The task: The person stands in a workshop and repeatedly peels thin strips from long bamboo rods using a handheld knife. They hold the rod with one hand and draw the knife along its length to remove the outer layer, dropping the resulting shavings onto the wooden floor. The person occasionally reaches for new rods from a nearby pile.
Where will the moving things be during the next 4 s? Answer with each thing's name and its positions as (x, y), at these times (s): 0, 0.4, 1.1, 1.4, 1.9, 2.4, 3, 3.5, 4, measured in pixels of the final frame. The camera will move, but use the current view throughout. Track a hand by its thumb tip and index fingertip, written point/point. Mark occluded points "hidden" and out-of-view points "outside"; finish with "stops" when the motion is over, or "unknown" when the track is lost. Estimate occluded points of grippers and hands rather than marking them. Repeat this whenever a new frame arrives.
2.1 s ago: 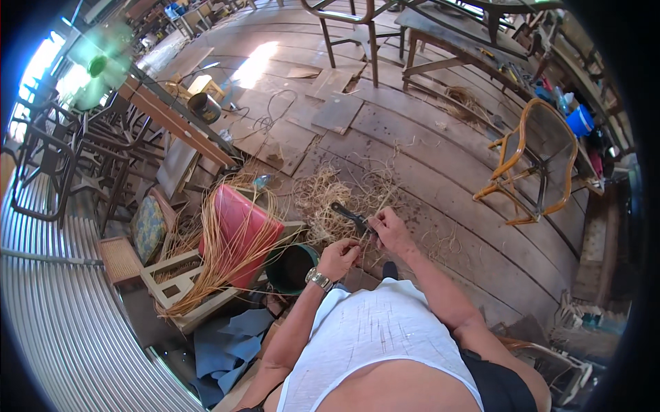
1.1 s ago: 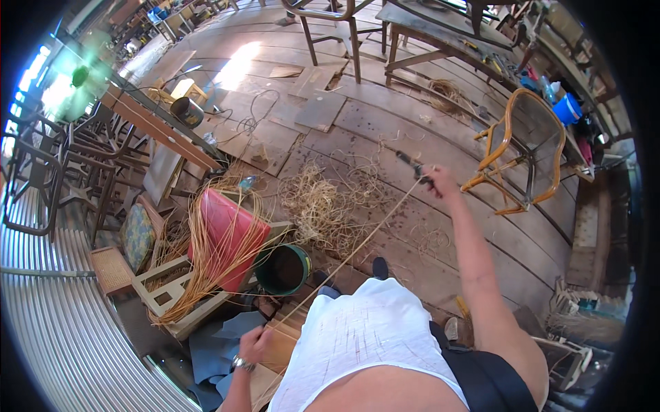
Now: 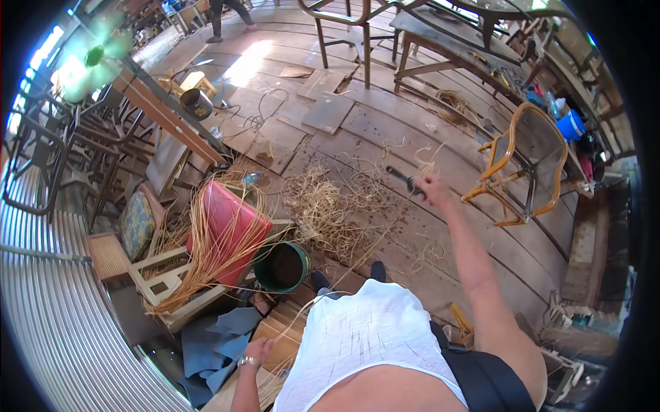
black-handled knife: (407, 181) (350, 227) (366, 213) (335, 236) (422, 178) (341, 246) (371, 228) (379, 208) (415, 209)
long thin bamboo strip: (345, 270) (362, 239) (340, 280) (351, 236) (366, 252) (352, 249) (346, 271) (343, 262) (359, 268)
left hand: (277, 339)/(268, 337) (361, 242)/(361, 248) (293, 326)/(274, 312) (347, 248)/(351, 255) (297, 315)/(296, 323) (349, 256)/(349, 262) (324, 297)/(318, 306) (307, 295)/(305, 295) (293, 306)/(290, 312)
right hand: (416, 180)/(421, 189) (363, 226)/(369, 234) (378, 212)/(385, 220) (350, 232)/(357, 238) (431, 181)/(434, 191) (352, 242)/(359, 248) (379, 225)/(383, 232) (388, 206)/(393, 211) (426, 207)/(429, 209)

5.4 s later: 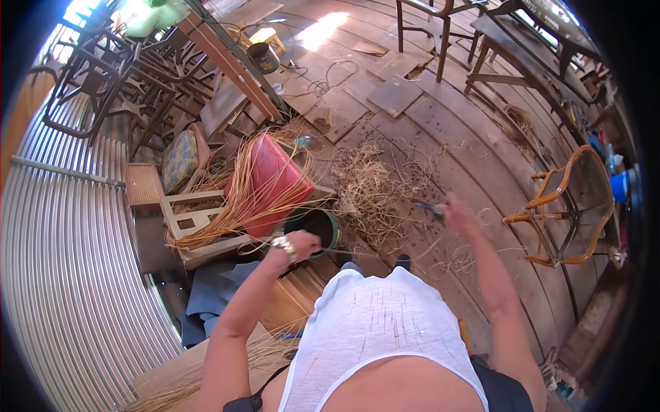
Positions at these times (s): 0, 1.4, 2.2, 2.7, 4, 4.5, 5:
black-handled knife: (431, 209) (461, 184) (386, 222) (476, 215) hidden (395, 226) (447, 190)
long thin bamboo strip: (376, 255) (369, 256) (395, 232) (395, 255) (423, 229) (395, 244) (375, 248)
left hand: (317, 248)/(314, 247) (277, 311)/(274, 315) (393, 233)/(386, 241) (348, 255)/(346, 266) (416, 226)/(418, 223) (397, 245)/(389, 250) (310, 284)/(301, 290)
right hand: (444, 206)/(448, 204) (469, 184)/(470, 195) (398, 223)/(402, 231) (482, 215)/(480, 226) (412, 236)/(412, 241) (403, 231)/(404, 241) (454, 191)/(454, 201)

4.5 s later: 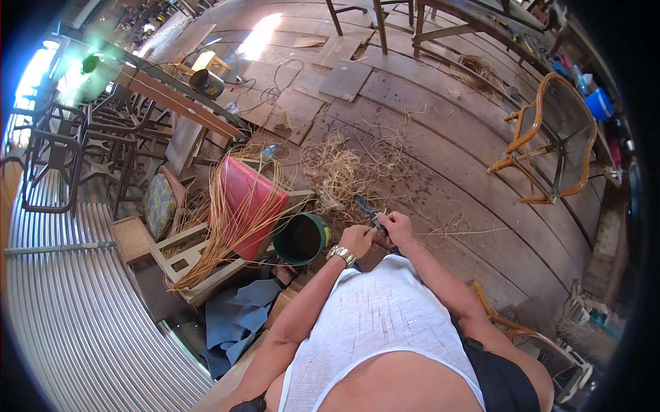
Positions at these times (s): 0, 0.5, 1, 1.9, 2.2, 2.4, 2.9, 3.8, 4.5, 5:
black-handled knife: (370, 213) (413, 161) (370, 202) (387, 199) (376, 210) (424, 181) (374, 211) (507, 157) (362, 203) (420, 148)
long thin bamboo strip: (375, 231) (354, 241) (379, 219) (386, 231) (385, 230) (382, 233) (366, 244) (281, 256) (367, 243) (355, 255)
left hand: (377, 231)/(371, 238) (301, 294)/(295, 302) (356, 242)/(350, 235) (315, 269)/(309, 263) (379, 224)/(375, 233) (342, 264)/(334, 269) (336, 256)/(335, 251) (235, 340)/(229, 342) (357, 257)/(356, 255) (293, 319)/(291, 317)
right hand: (379, 215)/(383, 225) (421, 160)/(425, 170) (381, 205)/(388, 213) (398, 201)/(404, 209) (389, 209)/(393, 217) (437, 184)/(438, 195) (388, 212)/(393, 218) (515, 156)/(513, 169) (376, 204)/(383, 211) (428, 146)/(431, 146)

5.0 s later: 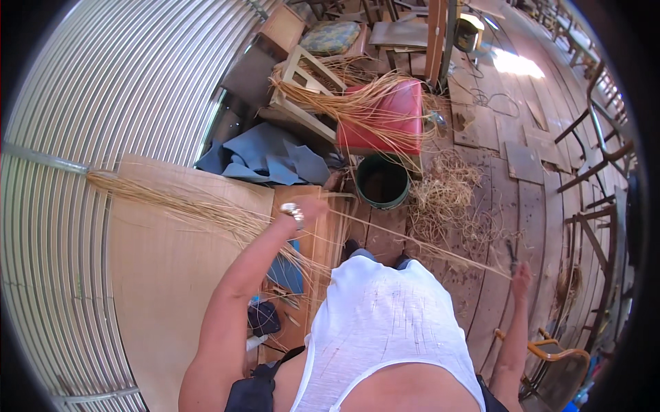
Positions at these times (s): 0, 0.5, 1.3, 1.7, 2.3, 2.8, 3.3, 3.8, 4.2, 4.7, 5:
black-handled knife: (513, 257) (511, 279) (499, 273) hidden hidden hidden hidden hidden (461, 269) (426, 268) (403, 241)
long thin bamboo strip: (412, 240) (330, 207) (171, 238) (149, 250) (151, 230) (158, 224) (159, 235) hidden hidden hidden hidden
left hand: (323, 210)/(322, 208) (234, 178)/(230, 186) (67, 186)/(72, 188) (57, 222)/(58, 218) (83, 188)/(83, 188) (93, 178)/(93, 177) (84, 178)/(84, 175) (91, 161)/(93, 175) (96, 187)/(93, 193) (155, 166)/(136, 177) (384, 250)/(392, 216)
right hand: (517, 264)/(517, 267) (516, 284)/(510, 289) (504, 273)/(501, 281) (486, 259)/(485, 261) (472, 243)/(471, 252) (458, 229)/(459, 239) (449, 218)/(451, 227) (454, 225)/(455, 233) (469, 276)/(464, 284) (432, 273)/(429, 282) (413, 246)/(408, 254)

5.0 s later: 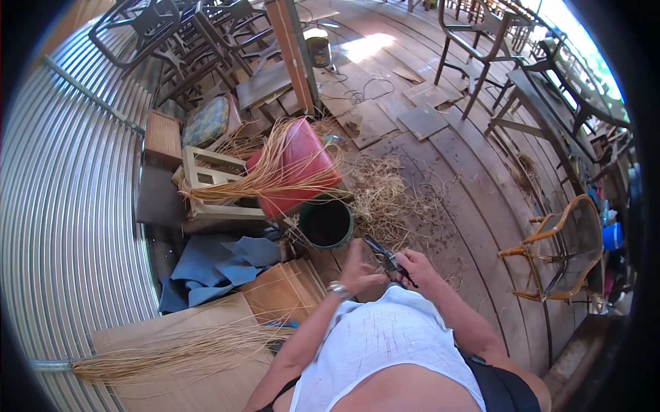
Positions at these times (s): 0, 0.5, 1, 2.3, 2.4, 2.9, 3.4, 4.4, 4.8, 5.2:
black-handled knife: (388, 259) (489, 315) hidden (446, 271) (444, 255) (462, 269) (489, 235) (473, 242) (510, 251) (494, 215)
long thin bamboo strip: hidden hidden hidden (332, 184) (348, 199) (420, 268) (450, 227) (428, 234) (487, 250) (471, 231)
left hand: (376, 277)/(361, 246) (369, 242)/(350, 219) (330, 238)/(318, 234) (339, 200)/(340, 200) (347, 206)/(347, 207) (377, 247)/(371, 248) (396, 238)/(387, 236) (381, 206)/(373, 210) (381, 187)/(379, 183) (446, 231)/(446, 227)
right hand: (399, 256)/(399, 264) (493, 312)/(492, 320) (462, 320)/(464, 326) (453, 275)/(454, 285) (452, 261)/(452, 271) (474, 272)/(476, 273) (493, 255)/(490, 259) (480, 251)/(478, 255) (516, 257)/(513, 263) (504, 227)/(503, 234)

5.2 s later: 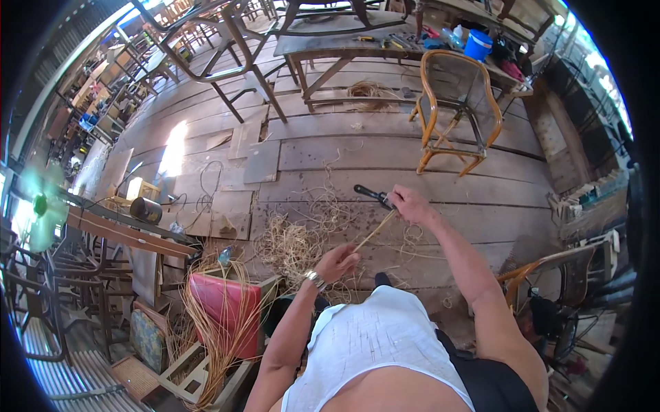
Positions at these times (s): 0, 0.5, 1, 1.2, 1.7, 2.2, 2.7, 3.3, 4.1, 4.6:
black-handled knife: (376, 197) (407, 205) (387, 255) (373, 240) (333, 252) (325, 267) (338, 239) (358, 183) (316, 243) (317, 238)
long thin bamboo strip: (373, 233) (361, 265) (345, 238) (368, 226) (350, 247) (333, 272) (340, 284) (333, 280) (321, 271) (327, 277)
left hand: (355, 258)/(353, 252) (297, 309)/(298, 313) (335, 268)/(335, 275) (366, 239)/(367, 245) (342, 265)/(343, 269) (328, 284)/(328, 291) (305, 334)/(284, 329) (293, 372)/(292, 378) (313, 295)/(317, 307) (296, 316)/(284, 311)
right hand: (394, 195)/(399, 199) (419, 206)/(423, 209) (396, 253)/(400, 254) (385, 242)/(386, 247) (345, 251)/(352, 258) (332, 257)/(341, 264) (349, 234)/(356, 239) (367, 181)/(376, 189) (325, 238)/(332, 239) (327, 233)/(336, 235)

